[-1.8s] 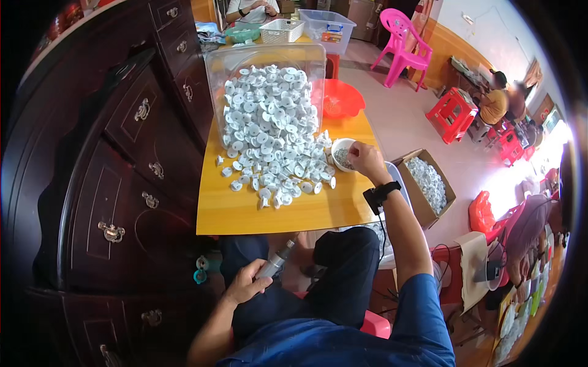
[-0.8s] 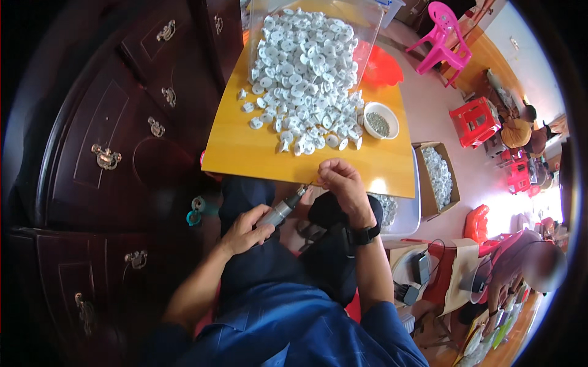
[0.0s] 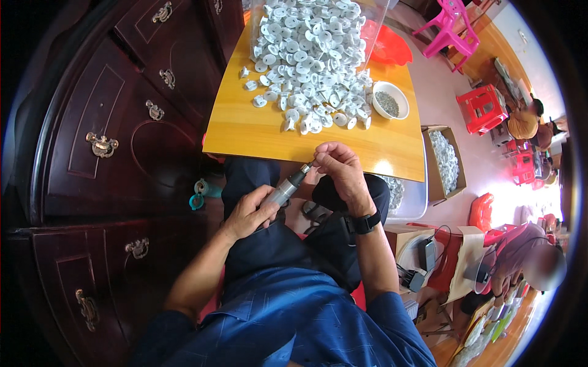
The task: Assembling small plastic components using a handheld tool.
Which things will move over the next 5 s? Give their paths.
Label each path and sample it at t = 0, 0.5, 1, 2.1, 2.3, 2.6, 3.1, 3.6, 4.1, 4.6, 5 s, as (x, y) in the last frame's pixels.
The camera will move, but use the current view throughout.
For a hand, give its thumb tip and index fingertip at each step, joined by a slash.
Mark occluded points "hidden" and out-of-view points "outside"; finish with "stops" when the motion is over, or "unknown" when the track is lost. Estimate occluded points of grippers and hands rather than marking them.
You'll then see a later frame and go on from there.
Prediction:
white round plastic part: (352, 124) (351, 123) (351, 130) (324, 148) (323, 148) (321, 149) (320, 151) (319, 151) (318, 153) (316, 155) (338, 146)
right hand: (320, 155)/(318, 150) (348, 129)/(355, 117) (342, 132)/(350, 125) (322, 150)/(322, 140) (321, 151)/(322, 141) (320, 152)/(320, 143) (319, 155)/(320, 145) (318, 155)/(320, 146) (317, 158)/(318, 148) (315, 159)/(316, 150) (339, 147)/(340, 142)

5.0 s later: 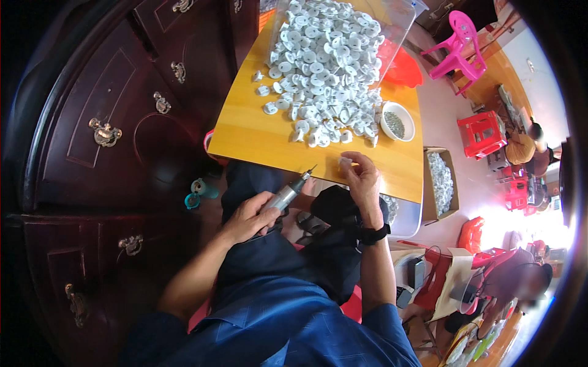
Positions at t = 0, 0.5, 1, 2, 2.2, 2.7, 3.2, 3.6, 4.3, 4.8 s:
white round plastic part: (345, 161) (410, 143) (409, 151) (408, 166) stops
tiny metal screw: hidden hidden hidden hidden hidden (343, 162) (321, 172) (319, 172) (319, 170) (319, 165)
right hand: (344, 162)/(345, 157) (403, 140)/(406, 134) (390, 128)/(394, 126) (375, 144)/(373, 140) (363, 153)/(360, 150) (349, 160)/(347, 158) (325, 164)/(325, 159) (322, 167)/(320, 163) (323, 165)/(321, 160) (349, 142)/(358, 131)

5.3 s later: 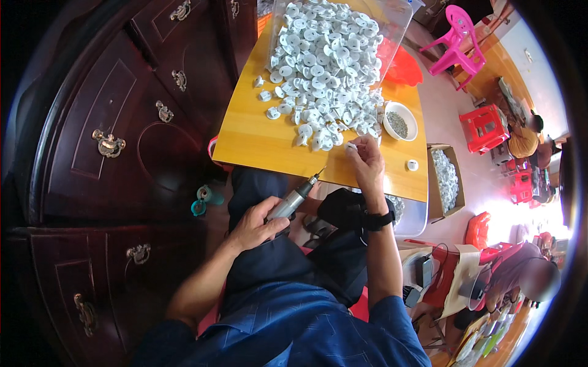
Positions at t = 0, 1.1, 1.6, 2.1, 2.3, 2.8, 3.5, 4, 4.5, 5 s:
white round plastic part: (351, 148) (330, 167) (330, 170) (328, 172) (327, 172) (369, 164) hidden hidden hidden (412, 173)
right hand: (347, 149)/(351, 144) (329, 169)/(330, 161) (329, 173)/(329, 163) (327, 175)/(326, 166) (326, 176)/(326, 166) (370, 165)/(371, 159) (392, 126)/(395, 125) (394, 124)/(397, 122) (397, 129)/(394, 125) (328, 162)/(327, 159)

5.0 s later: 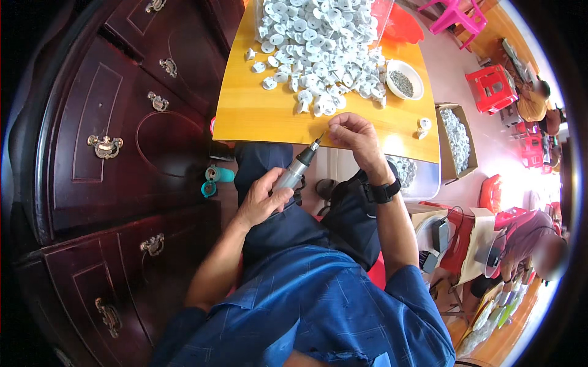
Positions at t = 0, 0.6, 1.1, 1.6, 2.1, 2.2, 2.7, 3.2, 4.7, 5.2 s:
white round plastic part: (339, 101) (339, 101) (339, 101) (339, 101) (339, 101) (339, 101) (339, 101) (344, 104) (345, 124) (335, 127)
right hand: (333, 127)/(331, 124) (328, 129)/(325, 125) (327, 131)/(326, 125) (328, 130)/(326, 126) (328, 131)/(325, 122) (328, 131)/(325, 121) (342, 121)/(344, 105) (342, 108)/(345, 97) (340, 126)/(340, 116) (332, 128)/(331, 121)

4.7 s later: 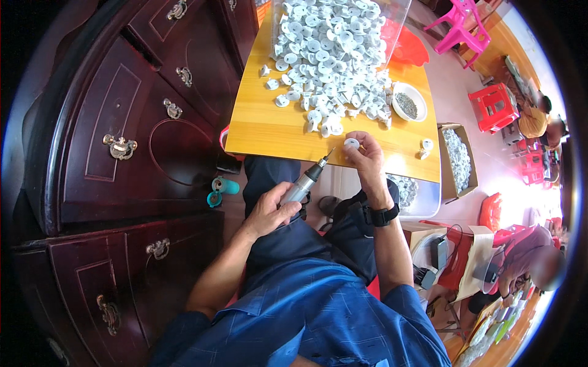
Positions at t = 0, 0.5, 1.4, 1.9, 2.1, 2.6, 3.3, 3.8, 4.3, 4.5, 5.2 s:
white round plastic part: (351, 144) (341, 147) (338, 151) (336, 151) (337, 151) (337, 152) (334, 153) (333, 153) (340, 146) (373, 142) hidden
right hand: (346, 145)/(346, 136) (339, 147)/(338, 140) (335, 154)/(335, 145) (335, 155)/(336, 146) (336, 155)/(336, 146) (337, 156)/(335, 147) (333, 156)/(332, 148) (333, 157)/(331, 149) (340, 148)/(341, 142) (372, 141)/(373, 136) (402, 103)/(405, 103)

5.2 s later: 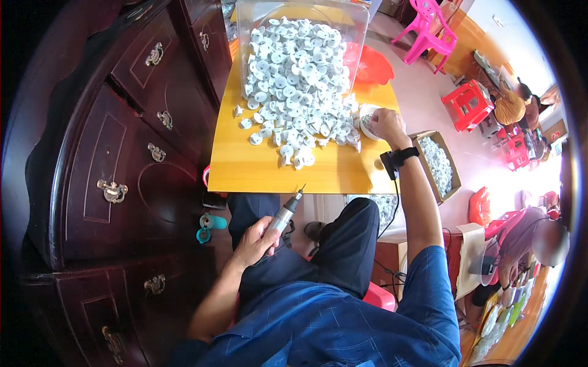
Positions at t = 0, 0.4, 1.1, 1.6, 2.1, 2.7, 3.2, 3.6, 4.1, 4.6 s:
tiny metal screw: hidden hidden hidden hidden hidden (296, 177) (305, 185) stops
right hand: (372, 122)/(374, 122) (371, 125)/(373, 124) (362, 122)/(365, 122) (363, 119)/(366, 119) (331, 154)/(330, 153) (303, 176)/(303, 174) (305, 187)/(302, 182) (309, 184)/(305, 180) (312, 181)/(308, 177) (311, 181)/(306, 173)

